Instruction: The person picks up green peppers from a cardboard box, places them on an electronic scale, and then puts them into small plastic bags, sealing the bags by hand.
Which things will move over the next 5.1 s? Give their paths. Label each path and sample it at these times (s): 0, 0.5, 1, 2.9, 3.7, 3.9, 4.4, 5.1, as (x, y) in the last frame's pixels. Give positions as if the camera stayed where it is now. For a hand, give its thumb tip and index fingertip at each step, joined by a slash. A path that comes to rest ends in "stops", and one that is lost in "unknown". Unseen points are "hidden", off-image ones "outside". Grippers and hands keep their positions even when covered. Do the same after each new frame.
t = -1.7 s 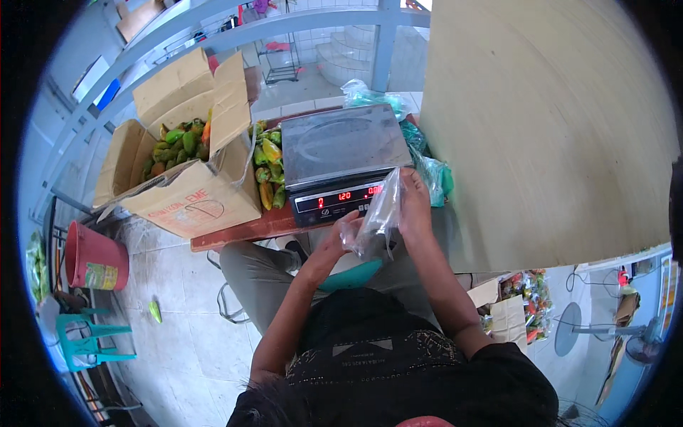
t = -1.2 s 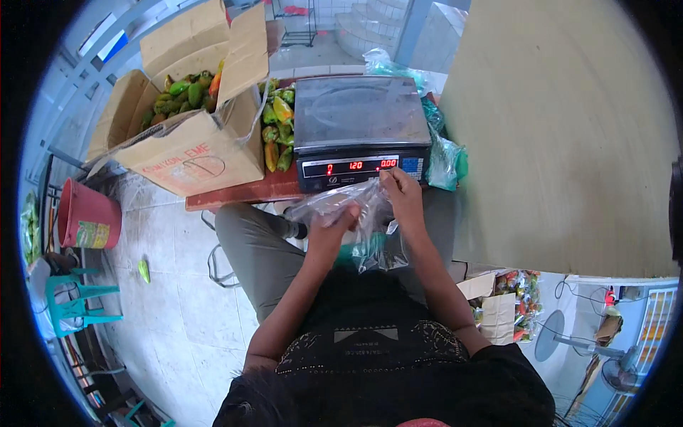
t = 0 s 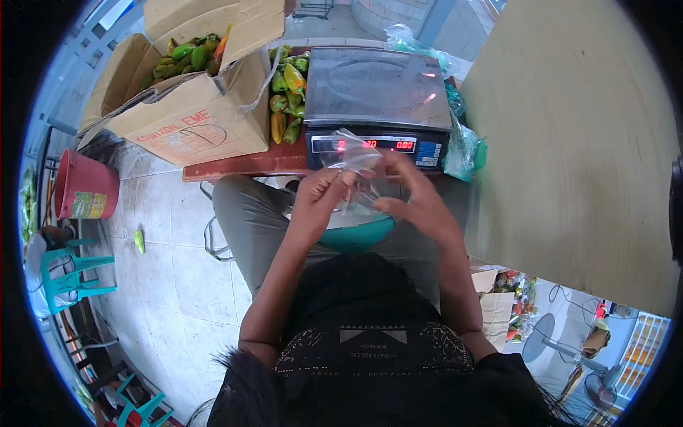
small clear plastic bag: (357, 176) (381, 178) (377, 198) (352, 203) (360, 225) (360, 216) (361, 213) (360, 210)
left hand: (351, 177)/(362, 179) (344, 167)/(352, 180) (354, 173)/(361, 178) (331, 182)/(331, 178) (353, 199)/(342, 203) (352, 194)/(344, 197) (347, 190)/(341, 194) (341, 177)/(345, 185)
right hand: (381, 182)/(381, 162) (420, 158)/(406, 160) (426, 157)/(406, 157) (384, 183)/(387, 184) (383, 185)/(368, 187) (384, 178)/(372, 178) (384, 176)/(385, 186) (381, 180)/(384, 192)

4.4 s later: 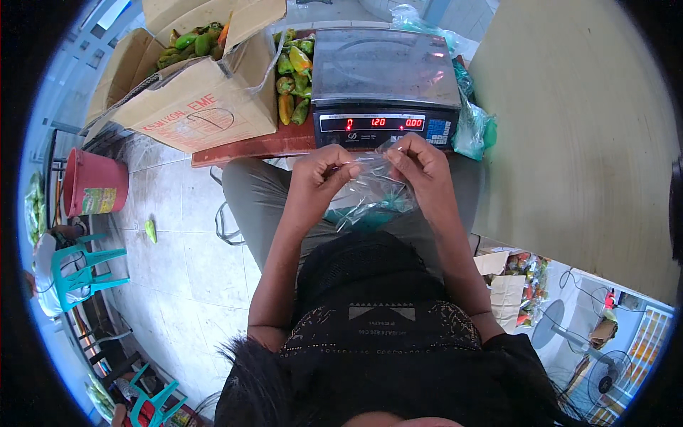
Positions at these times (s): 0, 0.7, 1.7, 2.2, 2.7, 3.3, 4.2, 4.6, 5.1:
small clear plastic bag: (370, 190) (369, 187) (364, 186) (361, 196) (369, 175) (356, 185) (373, 194) (386, 187) (390, 183)
left hand: (356, 167)/(350, 172) (350, 154)/(354, 163) (334, 144)/(342, 156) (342, 132)/(350, 136) (332, 138)/(344, 142) (325, 144)/(332, 161) (357, 194)/(360, 185) (368, 191)/(370, 183) (370, 189)/(371, 181)
right hand: (393, 152)/(394, 162) (390, 156)/(394, 168) (403, 144)/(393, 157) (389, 175)/(382, 183) (396, 159)/(390, 158) (385, 179)/(379, 182) (257, 74)/(259, 68) (186, 25)/(189, 20) (199, 38)/(210, 30)

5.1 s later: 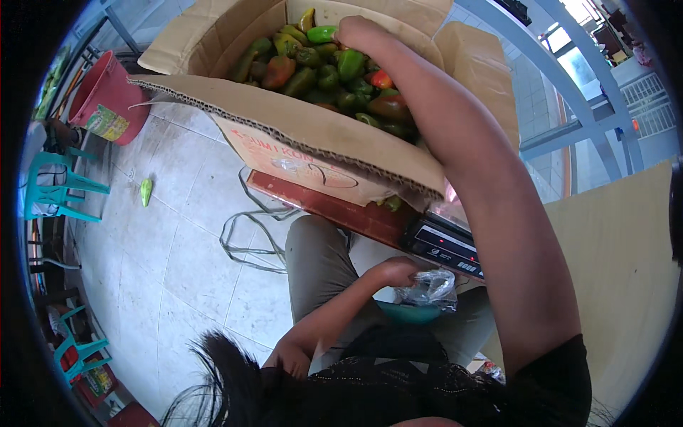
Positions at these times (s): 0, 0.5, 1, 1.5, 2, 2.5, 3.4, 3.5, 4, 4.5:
small clear plastic bag: (429, 288) (410, 278) (408, 275) (424, 281) (423, 289) stops
wrinkled light green pepper: hidden hidden hidden hidden hidden hidden (326, 32) (339, 2) hidden hidden
broad tapered green pepper: (351, 64) (351, 64) (351, 64) (351, 64) (351, 64) (351, 64) (351, 64) (351, 64) (342, 51) (334, 41)
red and green mottled pepper: (277, 72) (277, 72) (277, 72) (277, 72) (277, 72) (268, 76) (278, 49) stops
left hand: (410, 287)/(412, 278) (397, 276)/(397, 268) (391, 271)/(391, 265) (405, 279)/(406, 269) (408, 286)/(406, 277) (413, 290)/(412, 280) (411, 289)/(410, 280) stops
right hand: (333, 36)/(346, 35) (572, 71)/(541, 59) (441, 142)/(442, 148) (413, 161)/(419, 142) outside (289, 93)/(255, 56) (341, 53)/(341, 33) (340, 5)/outside (334, 80)/(312, 62) (345, 52)/(322, 32)

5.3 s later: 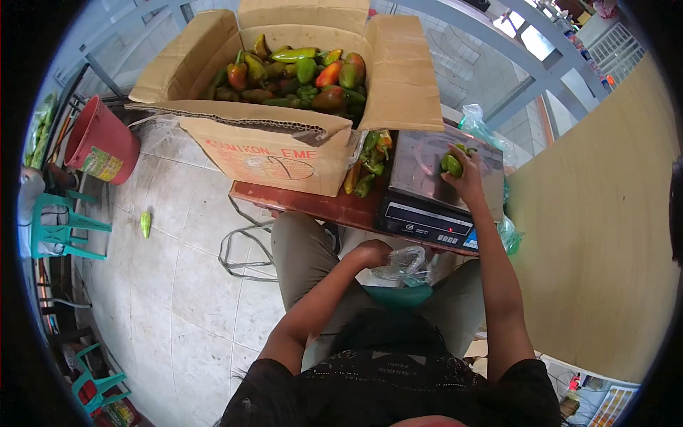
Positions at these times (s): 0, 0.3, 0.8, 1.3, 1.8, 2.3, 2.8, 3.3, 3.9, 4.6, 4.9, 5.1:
small clear plastic bag: (404, 265) (411, 266) (412, 271) (414, 270) (408, 270) (396, 269) (397, 267) (406, 271) (420, 274) (414, 271) (411, 266) (403, 267)
brownish orange pepper: (329, 99) (329, 99) (329, 99) (424, 105) (493, 118) (476, 179) (481, 173) stops
long dark green pepper: hidden hidden hidden hidden (338, 96) (338, 96) (338, 96) (338, 96) (329, 84) (279, 74) stops
left hand: (386, 261)/(386, 256) (388, 264)/(390, 258) (395, 269)/(395, 261) (396, 270)/(398, 262) (390, 270)/(391, 263) (379, 265)/(378, 261) (381, 263)/(379, 259) (390, 268)/(388, 261) (403, 274)/(402, 265) (396, 271)/(396, 263) (393, 267)/(396, 260) (388, 266)/(390, 258)
right hand: (443, 176)/(450, 145) (444, 187)/(457, 143) (464, 80)/(466, 65) (313, 100)/(314, 89) (481, 116)/(496, 106) (469, 174)/(484, 161) (481, 175)/(493, 166) (378, 12)/(374, 0) (325, 83)/(322, 70) (328, 85)/(316, 79) (385, 4)/(383, 0) (492, 116)/(500, 112)

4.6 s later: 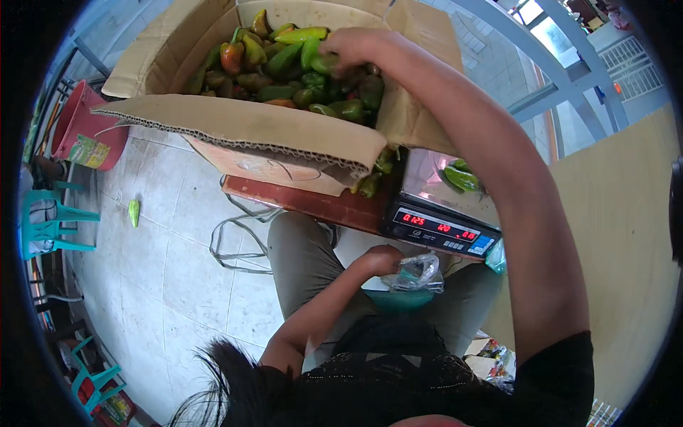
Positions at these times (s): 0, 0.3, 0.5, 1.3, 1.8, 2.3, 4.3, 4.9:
small clear plastic bag: (416, 273) (413, 267) (405, 268) (406, 274) (393, 266) (390, 275) (404, 249) (429, 246)
broad tapered green pepper: (461, 179) (461, 179) (461, 179) (461, 179) (461, 179) (461, 179) hidden (442, 274)
olive green pepper: hidden hidden (527, 129) (484, 202) (484, 202) (481, 194) (414, 282) (441, 286)
left hand: (398, 272)/(398, 263) (394, 267)/(398, 259) (389, 266)/(392, 257) (391, 276)/(386, 265) (382, 255)/(384, 247) (381, 263)/(382, 256) (401, 266)/(408, 256) (411, 285)/(416, 278)
right hand: (342, 70)/(328, 61) outside (520, 129)/(526, 124) (480, 232)/(492, 222) (403, 281)/(405, 270) (474, 195)/(490, 184) (416, 288)/(405, 264) (458, 277)/(436, 260)

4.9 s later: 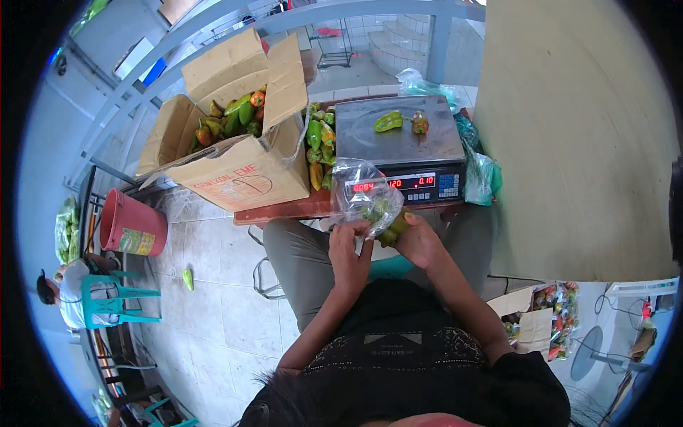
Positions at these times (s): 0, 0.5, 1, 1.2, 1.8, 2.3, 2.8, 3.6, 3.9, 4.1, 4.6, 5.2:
small clear plastic bag: (365, 197) (367, 223) (375, 238) (362, 244) (355, 252) (368, 242) (382, 233) (385, 225) (361, 243) (387, 232) (392, 240) (384, 251)
broad tapered green pepper: (380, 213) (371, 216) (363, 242) (360, 251) (346, 255) hidden hidden hidden hidden hidden hidden (367, 255)
olive green pepper: (393, 227) (389, 220) (374, 243) (369, 251) hidden hidden hidden hidden hidden hidden hidden hidden
left hand: (369, 237)/(366, 228) (377, 248)/(373, 246) (361, 242)/(363, 244) (349, 231)/(350, 235) (383, 242)/(387, 243) (381, 238)/(381, 243) (382, 232)/(379, 235) (382, 220)/(379, 226) (392, 229)/(388, 232) (380, 226)/(377, 229) (390, 235)/(388, 238) (368, 239)/(371, 244)
right hand: (408, 214)/(385, 209) (387, 225)/(378, 210) (370, 263)/(371, 238) (372, 256)/(372, 240) (387, 237)/(376, 239) (372, 250)/(368, 247) (372, 253)/(371, 239) (373, 251)/(375, 236) (373, 248)/(375, 231) (375, 248)/(378, 233) (380, 252)/(381, 243) (407, 128)/(403, 113)

